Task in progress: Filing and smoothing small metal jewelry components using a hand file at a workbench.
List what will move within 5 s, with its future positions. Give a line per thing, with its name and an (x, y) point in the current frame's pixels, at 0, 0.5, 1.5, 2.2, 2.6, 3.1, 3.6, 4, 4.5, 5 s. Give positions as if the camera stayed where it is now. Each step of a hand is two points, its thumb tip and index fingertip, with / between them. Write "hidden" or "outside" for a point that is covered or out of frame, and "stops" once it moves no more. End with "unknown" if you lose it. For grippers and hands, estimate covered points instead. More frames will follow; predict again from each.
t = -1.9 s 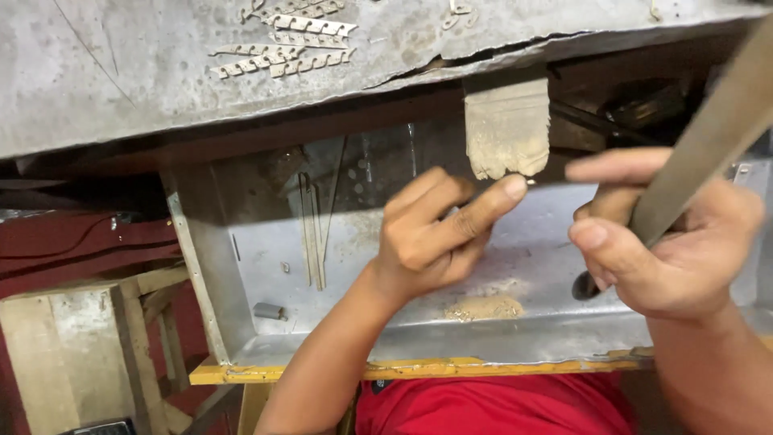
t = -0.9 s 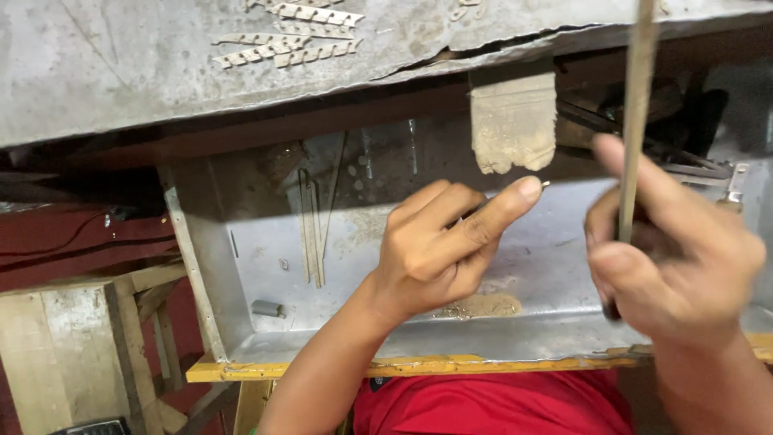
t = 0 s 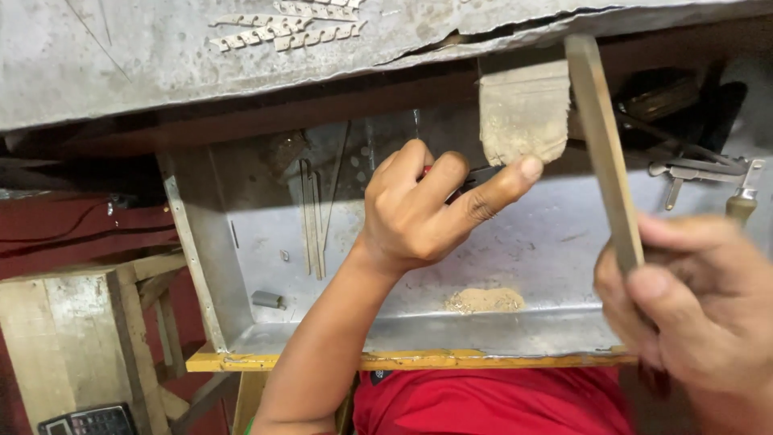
flat hand file with dark handle: (620, 217) (555, 170) (726, 177) (725, 200) (714, 182) (707, 186) (652, 215) (592, 260) (609, 253) (555, 175)
red-handled pliers: (463, 180) (464, 182) (475, 208) (480, 260) (488, 260) (490, 260) (477, 188) (472, 182) (468, 179) (467, 175)
small metal jewelry piece: hidden hidden (558, 193) (580, 213) (576, 231) (582, 228) (561, 193) (545, 166) (545, 161) hidden
left hand: (484, 168)/(533, 167) (492, 171)/(534, 169) (486, 203)/(531, 196) (531, 242)/(563, 212) (529, 257)/(554, 227) (536, 256)/(565, 224) (487, 183)/(526, 168) (481, 176)/(531, 170) (492, 166)/(532, 168) (500, 165)/(526, 160)
right hand: (649, 283)/(645, 217) (572, 228)/(576, 180) (598, 207)/(599, 167) (581, 223)/(614, 216) (589, 236)/(582, 223) (590, 230)/(589, 220) (647, 285)/(670, 173) (626, 319)/(614, 264) (642, 309)/(626, 252) (588, 231)/(587, 177)

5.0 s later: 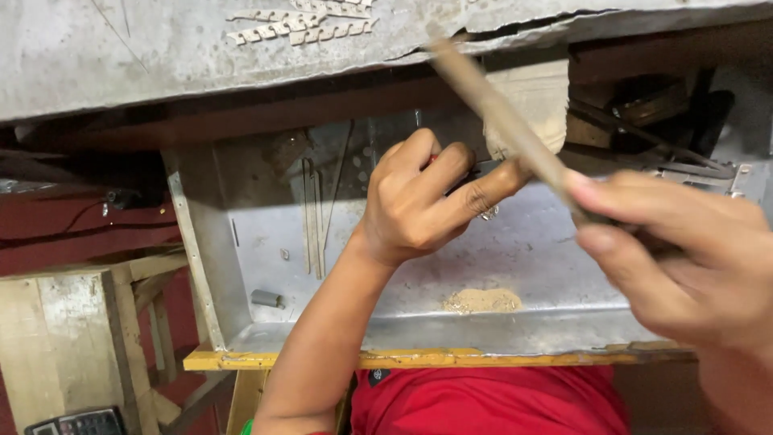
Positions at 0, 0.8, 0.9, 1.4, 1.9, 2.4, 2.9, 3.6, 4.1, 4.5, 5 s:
flat hand file with dark handle: (553, 175) (623, 234) (620, 269) (621, 209) (539, 165) (561, 186) (604, 262) (583, 233) (589, 265) (602, 189) (545, 161)
left hand: (501, 163)/(526, 158) (493, 160)/(530, 164) (493, 161)/(533, 162) (498, 156)/(533, 160) (503, 161)/(526, 163) (498, 169)/(535, 164) (506, 163)/(530, 164) (507, 167)/(534, 165) (509, 170)/(535, 167) (504, 164)/(534, 164) (482, 166)/(534, 163)
right hand: (585, 229)/(584, 176) (655, 294)/(627, 231) (650, 323)/(632, 255) (653, 276)/(639, 207) (566, 220)/(562, 170) (583, 238)/(593, 198) (627, 312)/(611, 255) (594, 277)/(595, 231) (616, 323)/(612, 274) (623, 256)/(627, 196) (573, 222)/(575, 170)

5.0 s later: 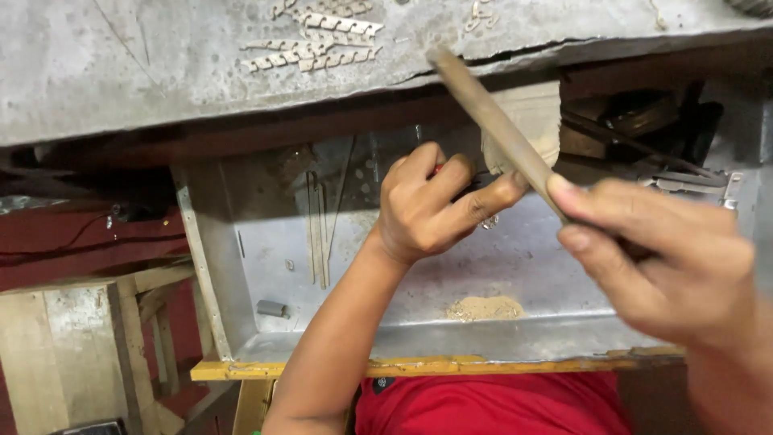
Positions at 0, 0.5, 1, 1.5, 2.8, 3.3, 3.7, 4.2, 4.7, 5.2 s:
flat hand file with dark handle: (537, 173) (591, 243) (700, 187) (682, 158) (548, 181) (594, 253) (613, 225) (526, 176) (688, 197) (691, 199)
red-handled pliers: (469, 184) (472, 184) (473, 205) (498, 243) (469, 186) (468, 185) (468, 186) (467, 186) (491, 251) (494, 256)
small metal jewelry piece: hidden hidden (554, 192) (569, 221) hidden hidden hidden hidden (571, 219) (574, 222)
left hand: (478, 179)/(527, 176) (507, 177)/(533, 179) (505, 207)/(535, 189) (531, 255)/(552, 219) (485, 175)/(533, 179) (497, 172)/(536, 182) (506, 168)/(534, 175) (479, 180)/(528, 175) (534, 247)/(552, 219) (534, 248)/(558, 223)
right hand: (566, 231)/(566, 182) (616, 302)/(608, 252) (606, 196)/(602, 170) (579, 225)/(572, 214) (578, 228)/(579, 190) (622, 302)/(599, 249) (647, 281)/(634, 224) (557, 223)/(546, 179) (579, 220)/(578, 205) (584, 219)/(588, 215)

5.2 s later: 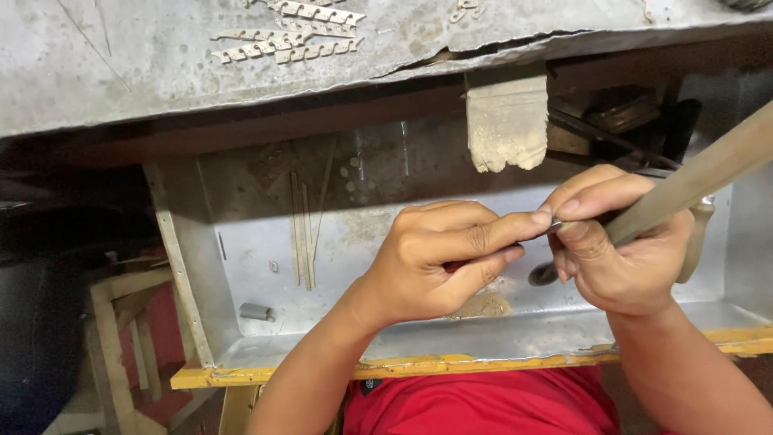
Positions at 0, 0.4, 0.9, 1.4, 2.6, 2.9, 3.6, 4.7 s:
flat hand file with dark handle: (670, 197) (605, 247) (540, 176) (591, 257) (609, 280) (545, 171) (670, 192) (651, 177)
red-handled pliers: (477, 256) (459, 199) (454, 187) (456, 185) (454, 186) (451, 186) (485, 245) (472, 202)
small metal jewelry piece: (557, 221) (530, 171) hidden hidden hidden hidden (554, 213) (539, 181)
left hand: (517, 247)/(541, 223) (458, 183)/(517, 179) (479, 178)/(521, 177) (510, 171)/(523, 178) (499, 170)/(526, 178) (466, 174)/(525, 170) (517, 247)/(535, 214) (493, 200)/(521, 188)
right hand: (567, 218)/(570, 214) (626, 303)/(623, 230) (563, 227)/(570, 178) (627, 310)/(602, 247) (644, 326)/(621, 279) (573, 225)/(572, 172) (566, 216)/(573, 206) (629, 252)/(619, 148)

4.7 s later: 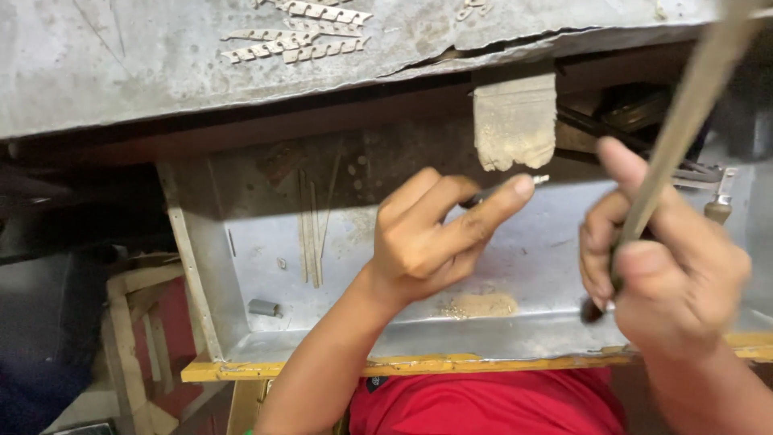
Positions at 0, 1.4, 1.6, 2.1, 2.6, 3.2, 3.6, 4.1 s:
flat hand file with dark handle: (656, 175) (525, 193) (596, 228) (498, 201) (593, 253) (574, 274) (570, 264) (603, 315)
red-handled pliers: (473, 199) (461, 180) (460, 181) (458, 179) (324, 236) (306, 256) (377, 248) (453, 229)
small metal jewelry piece: (541, 179) hidden hidden hidden (364, 236) (356, 249) (441, 232) (511, 209)
left hand: (495, 198)/(522, 185) (477, 174)/(523, 177) (497, 169)/(518, 177) (474, 173)/(519, 176) (352, 209)/(340, 246) (331, 216)/(327, 271) (401, 220)/(423, 250) (461, 216)/(490, 215)
right hand: (632, 251)/(624, 146) (580, 236)/(573, 190) (657, 268)/(646, 212) (574, 231)/(570, 186) (643, 278)/(644, 243) (624, 250)/(638, 210) (597, 212)/(607, 183) (632, 145)/(622, 78)

